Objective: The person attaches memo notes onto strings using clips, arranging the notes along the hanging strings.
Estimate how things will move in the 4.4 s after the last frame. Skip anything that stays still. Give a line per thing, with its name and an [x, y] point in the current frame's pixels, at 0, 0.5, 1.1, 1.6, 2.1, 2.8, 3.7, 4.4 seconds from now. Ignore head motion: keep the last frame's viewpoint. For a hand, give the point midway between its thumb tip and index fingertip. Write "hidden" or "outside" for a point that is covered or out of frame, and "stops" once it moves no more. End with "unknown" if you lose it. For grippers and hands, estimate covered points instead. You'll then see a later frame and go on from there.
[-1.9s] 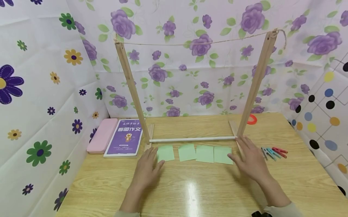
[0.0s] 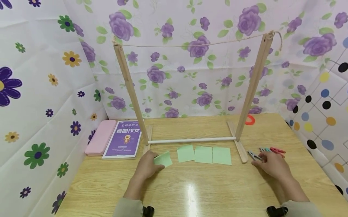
green memo note: [164, 159] [162, 152] [158, 138] [156, 132] [154, 122] [149, 110] [147, 95] [142, 78]
gray clip: [254, 156] [259, 144] [249, 134] [241, 129] [229, 117] [212, 101] [186, 76] [158, 35]
left hand: [160, 161] [156, 153] [151, 141] [148, 134] [147, 126] [142, 116] [140, 104] [135, 87]
right hand: [250, 158] [254, 145] [248, 134] [238, 127] [228, 114] [210, 98] [185, 68] [155, 26]

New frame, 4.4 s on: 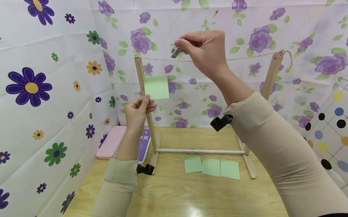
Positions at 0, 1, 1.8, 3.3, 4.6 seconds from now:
green memo note: [157, 87] [157, 79] [156, 75] [156, 80] [154, 80]
gray clip: [177, 51] [155, 58] [154, 58] [154, 63] [154, 63]
left hand: [149, 96] [148, 87] [147, 83] [146, 86] [153, 119]
right hand: [174, 43] [148, 48] [146, 51] [169, 67] [213, 113]

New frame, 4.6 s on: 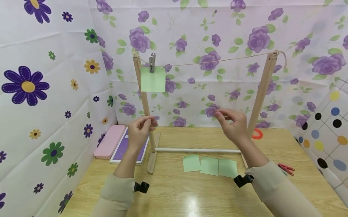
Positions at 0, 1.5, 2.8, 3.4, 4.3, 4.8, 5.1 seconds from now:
green memo note: [191, 163] [191, 163] [189, 168] [188, 167] [182, 154] [180, 140] [183, 135]
gray clip: hidden hidden [269, 167] [267, 166] [271, 155] [272, 146] [267, 142]
left hand: [152, 119] [173, 155] [180, 171] [177, 170] [174, 155] [171, 142] [172, 137]
right hand: [212, 113] [258, 147] [265, 172] [267, 162] [272, 152] [272, 144] [266, 139]

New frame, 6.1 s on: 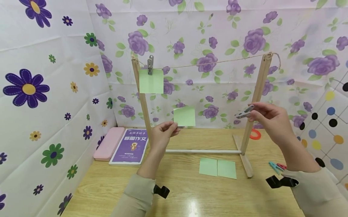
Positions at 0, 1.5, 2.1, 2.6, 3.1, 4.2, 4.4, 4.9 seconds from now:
green memo note: [184, 116] [182, 94] [182, 89] [184, 86] [184, 83] stops
gray clip: [245, 112] [210, 72] [190, 59] [183, 66] [184, 67] stops
left hand: [175, 123] [172, 103] [171, 98] [173, 96] [173, 93] [173, 96] [173, 97] [172, 109]
right hand: [246, 109] [209, 70] [185, 51] [177, 58] [178, 62] [197, 68] [203, 76] [220, 92]

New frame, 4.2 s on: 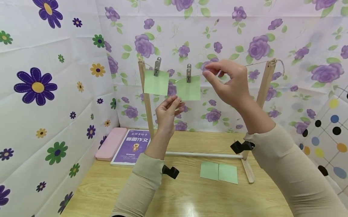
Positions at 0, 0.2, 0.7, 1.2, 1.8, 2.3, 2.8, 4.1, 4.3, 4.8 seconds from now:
green memo note: [209, 171] [209, 171] [209, 171] [209, 171] [209, 171] [209, 171] [209, 170] [206, 177] [206, 178] [201, 161]
light blue clip: hidden hidden hidden [275, 173] [275, 173] [276, 171] [275, 176] [271, 177] [270, 172] [272, 161]
left hand: [177, 98] [177, 99] [176, 112] [188, 153] [202, 167] [201, 169] [200, 173] [200, 171] [199, 176] [196, 163]
right hand: [203, 72] [208, 80] [224, 96] [248, 128] [265, 159] [267, 169] [269, 175] [268, 177] [266, 173] [270, 162]

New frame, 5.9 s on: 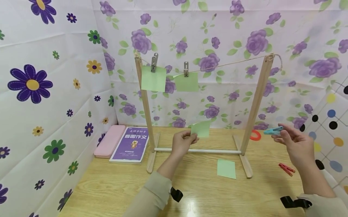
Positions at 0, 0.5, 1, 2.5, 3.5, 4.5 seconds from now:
green memo note: [201, 129] [207, 121] [213, 109] [213, 86] [214, 83] [218, 84]
light blue clip: [273, 131] [265, 114] [252, 89] [218, 63] [217, 67] [217, 67]
left hand: [194, 133] [197, 123] [201, 114] [202, 96] [202, 93] [205, 95]
right hand: [275, 127] [268, 109] [253, 81] [213, 53] [212, 59] [232, 74]

